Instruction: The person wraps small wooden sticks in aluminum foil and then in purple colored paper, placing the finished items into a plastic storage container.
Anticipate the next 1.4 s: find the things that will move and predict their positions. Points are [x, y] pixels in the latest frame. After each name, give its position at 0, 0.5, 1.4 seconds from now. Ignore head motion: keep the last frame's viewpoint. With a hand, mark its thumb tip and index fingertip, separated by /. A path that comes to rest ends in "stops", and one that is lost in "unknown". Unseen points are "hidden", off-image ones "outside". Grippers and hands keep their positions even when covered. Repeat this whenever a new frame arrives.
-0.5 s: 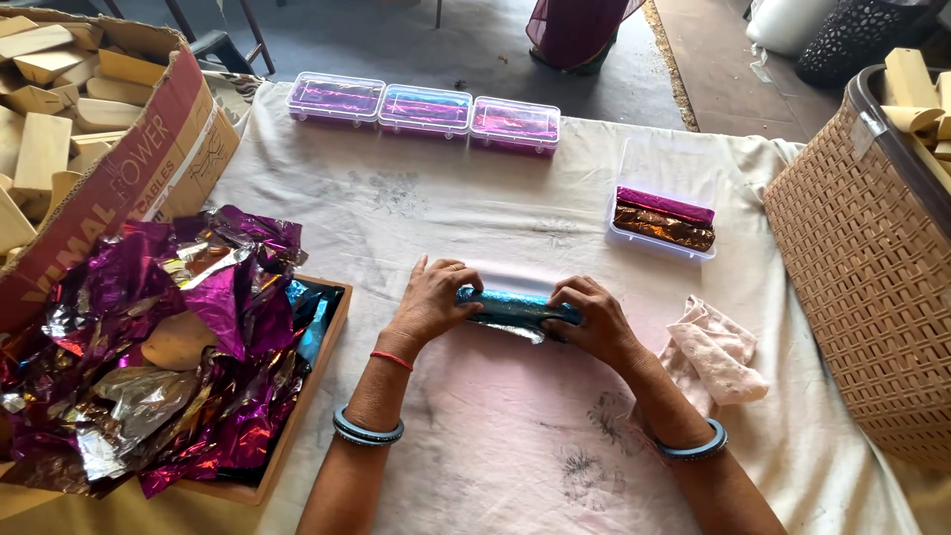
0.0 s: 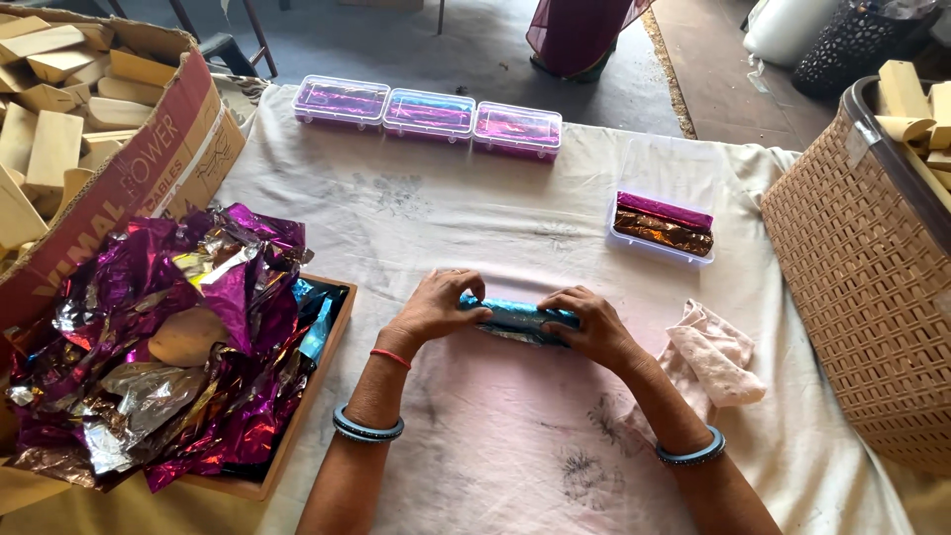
blue foil-wrapped stick: [517, 317] [515, 324] [506, 334]
left hand: [489, 320]/[478, 302] [486, 333]/[484, 313] [478, 349]/[475, 321]
right hand: [543, 327]/[540, 306] [536, 343]/[542, 325] [531, 354]/[530, 329]

